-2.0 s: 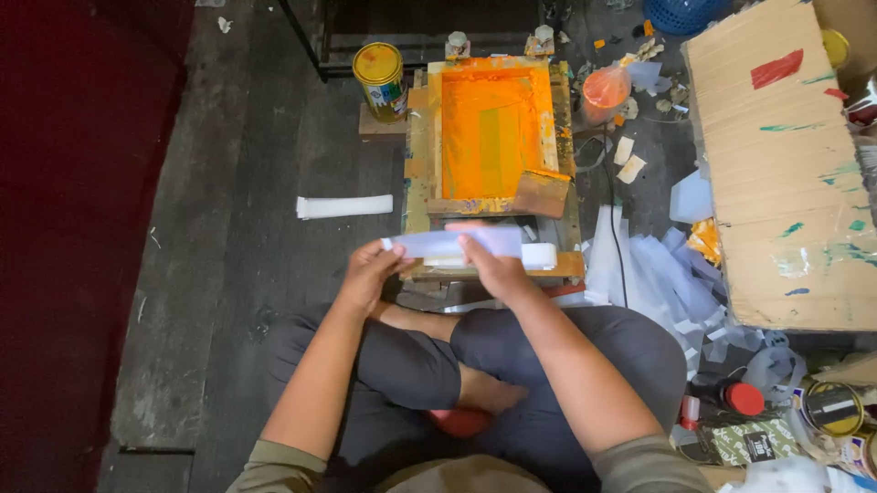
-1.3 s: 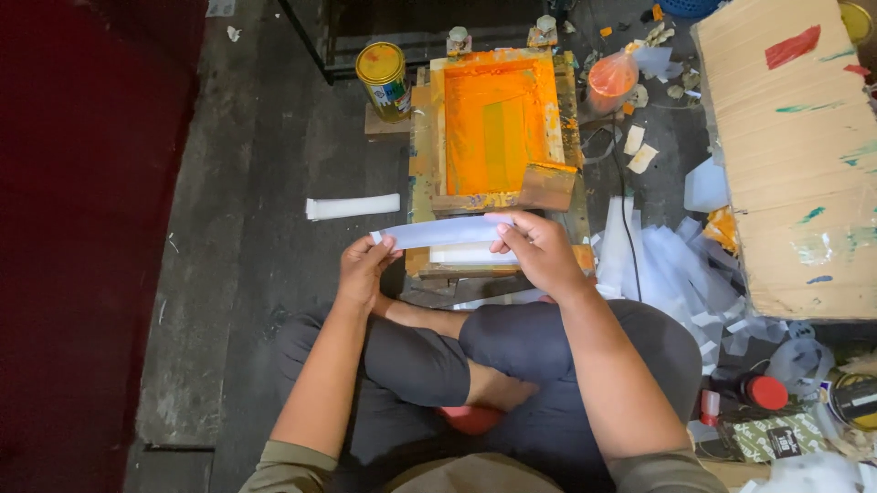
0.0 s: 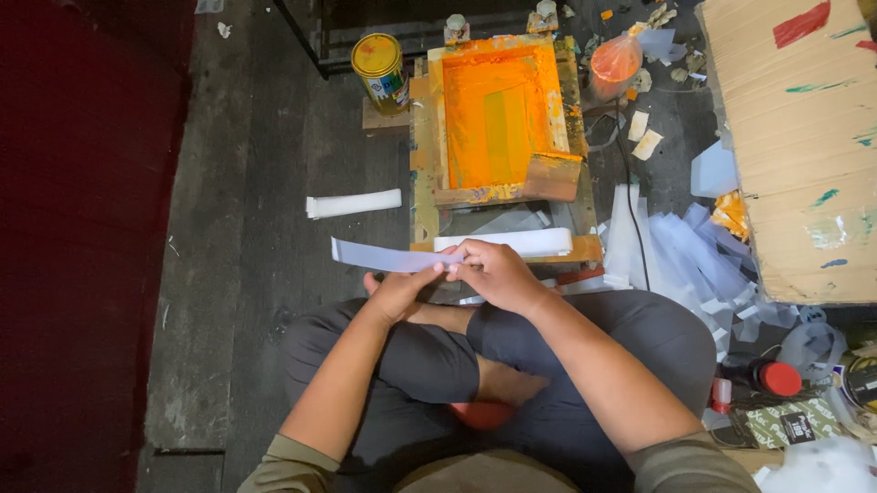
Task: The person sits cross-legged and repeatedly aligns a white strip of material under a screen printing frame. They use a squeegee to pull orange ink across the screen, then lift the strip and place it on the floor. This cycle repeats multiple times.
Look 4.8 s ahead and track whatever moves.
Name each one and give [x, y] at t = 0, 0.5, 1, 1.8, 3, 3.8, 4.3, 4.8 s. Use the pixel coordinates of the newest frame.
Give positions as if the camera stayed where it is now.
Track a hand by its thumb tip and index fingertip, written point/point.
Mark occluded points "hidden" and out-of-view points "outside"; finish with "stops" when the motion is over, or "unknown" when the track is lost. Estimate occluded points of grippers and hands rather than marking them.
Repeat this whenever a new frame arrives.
translucent white strip: [396, 257] [424, 235] [448, 214] [461, 233] [496, 250] [492, 252] [469, 243] [443, 237]
left hand: [447, 265]/[441, 252] [408, 243]/[420, 246] [388, 234]/[388, 227] [385, 244]/[391, 236] [432, 257]/[416, 252] [429, 256]/[415, 250] [405, 242]/[392, 236] [379, 236]/[368, 232]
right hand: [448, 267]/[447, 270] [487, 237]/[486, 236] [512, 211]/[510, 209] [538, 213]/[516, 211] [447, 267]/[440, 243] [453, 256]/[441, 241] [464, 243]/[456, 226] [475, 237]/[466, 221]

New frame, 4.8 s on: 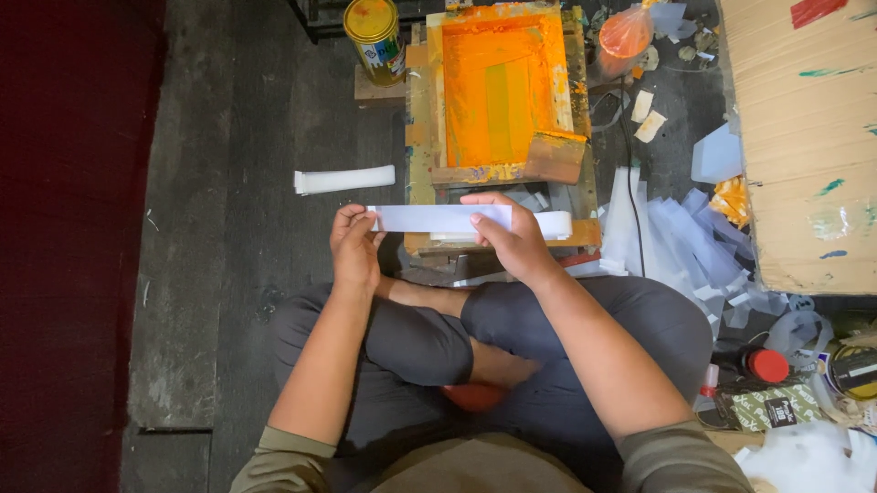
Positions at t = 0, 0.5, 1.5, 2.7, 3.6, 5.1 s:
translucent white strip: [440, 218] [429, 211] [431, 203] [382, 225] [435, 232] [331, 185]
left hand: [373, 215]/[361, 210] [357, 212]/[348, 208] [349, 207]/[372, 191] [447, 242]/[443, 227] [370, 229]/[374, 222] [288, 194]/[289, 184]
right hand: [475, 219]/[465, 202] [495, 205]/[480, 188] [504, 194]/[494, 182] [449, 245]/[450, 240] [492, 240]/[493, 237] [374, 186]/[368, 180]

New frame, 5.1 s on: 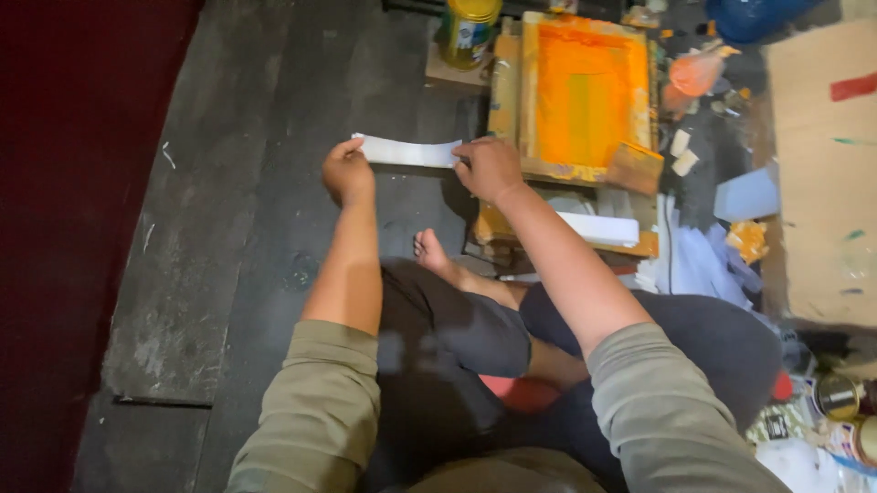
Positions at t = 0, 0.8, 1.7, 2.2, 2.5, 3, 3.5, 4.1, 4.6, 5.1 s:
left hand: [356, 154]/[361, 143] [376, 155]/[365, 146] [534, 221]/[538, 142] [543, 252]/[535, 194] [547, 250]/[563, 198] [538, 240]/[549, 201] [539, 237]/[550, 206] stops
right hand: [460, 162]/[452, 154] [446, 177]/[450, 158] [624, 219]/[650, 165] [612, 241]/[612, 206] [609, 247]/[605, 218] [618, 246]/[610, 222] [623, 244]/[614, 219] [628, 240]/[621, 218] [630, 239]/[625, 218] [631, 238]/[630, 218]

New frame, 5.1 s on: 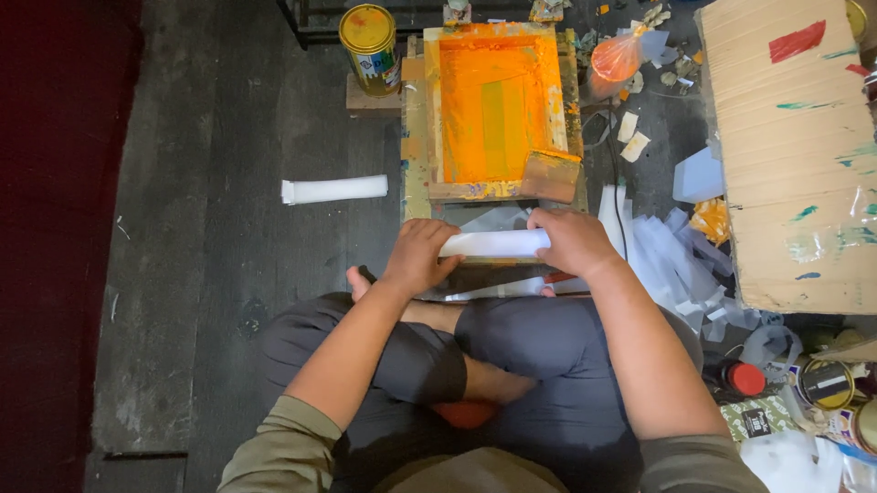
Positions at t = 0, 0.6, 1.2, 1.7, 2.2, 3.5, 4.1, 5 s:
translucent white strip: [496, 244] [495, 230] [492, 215] [493, 211] [521, 242] [491, 216] [470, 213] [403, 236]
left hand: [458, 258]/[459, 232] [454, 244]/[455, 219] [435, 225]/[428, 207] [424, 217]/[417, 206] [455, 248]/[451, 234] [426, 220]/[420, 213] [405, 210]/[401, 204] [467, 250]/[464, 239]
right hand: [539, 253]/[536, 233] [532, 230]/[533, 225] [532, 210]/[533, 205] [542, 213]/[541, 209] [467, 249]/[459, 249] [536, 207]/[530, 204] [535, 211]/[533, 197] [466, 254]/[464, 252]

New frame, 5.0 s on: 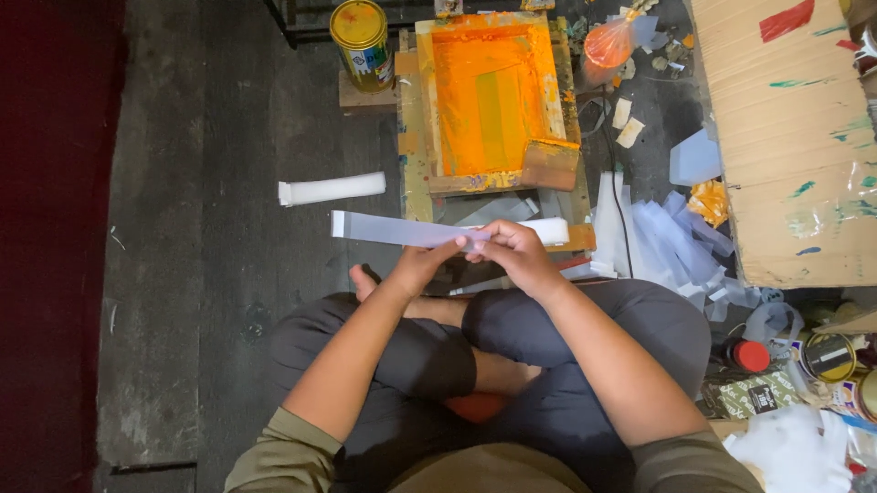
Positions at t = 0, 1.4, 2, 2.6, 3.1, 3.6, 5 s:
translucent white strip: [408, 231] [472, 197] [468, 202] [475, 207] [479, 203] [483, 202] [540, 241]
left hand: [474, 242]/[470, 231] [407, 202]/[406, 199] [401, 204]/[396, 201] [403, 208]/[402, 204] [408, 209]/[406, 191] [412, 209]/[411, 192] [468, 265]/[481, 235]
right hand: [475, 245]/[473, 243] [536, 201]/[537, 197] [537, 204]/[535, 192] [557, 211]/[544, 197] [547, 202]/[544, 195] [535, 205]/[551, 175] [483, 244]/[478, 221]

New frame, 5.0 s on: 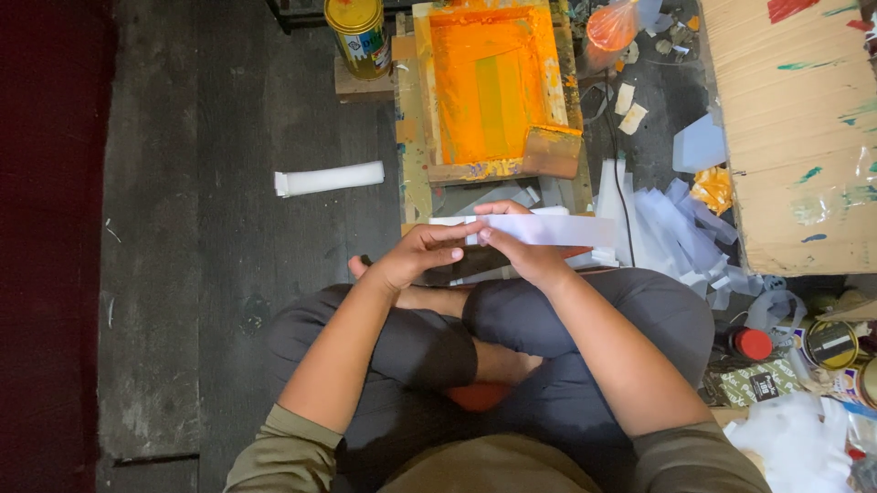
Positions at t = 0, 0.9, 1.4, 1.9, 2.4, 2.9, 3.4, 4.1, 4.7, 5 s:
translucent white strip: [541, 230] [516, 225] [475, 213] [444, 204] [439, 199] [441, 208] [426, 213] [442, 217] [502, 218] [506, 216]
left hand: [468, 255]/[482, 225] [447, 216]/[443, 205] [419, 198]/[402, 182] [388, 191]/[367, 179] [381, 188]/[363, 176] [379, 191]/[397, 171] [451, 223]/[454, 193] [404, 212]/[399, 208] [456, 265]/[456, 241] [501, 291]/[506, 264]
right hand: [483, 233]/[478, 210] [488, 225]/[482, 206] [491, 221]/[487, 200] [497, 217]/[489, 193] [508, 209]/[495, 192] [511, 208]/[516, 203] [500, 214]/[506, 207] [509, 231]/[502, 219] [555, 180]/[552, 164] [522, 139]/[516, 101]

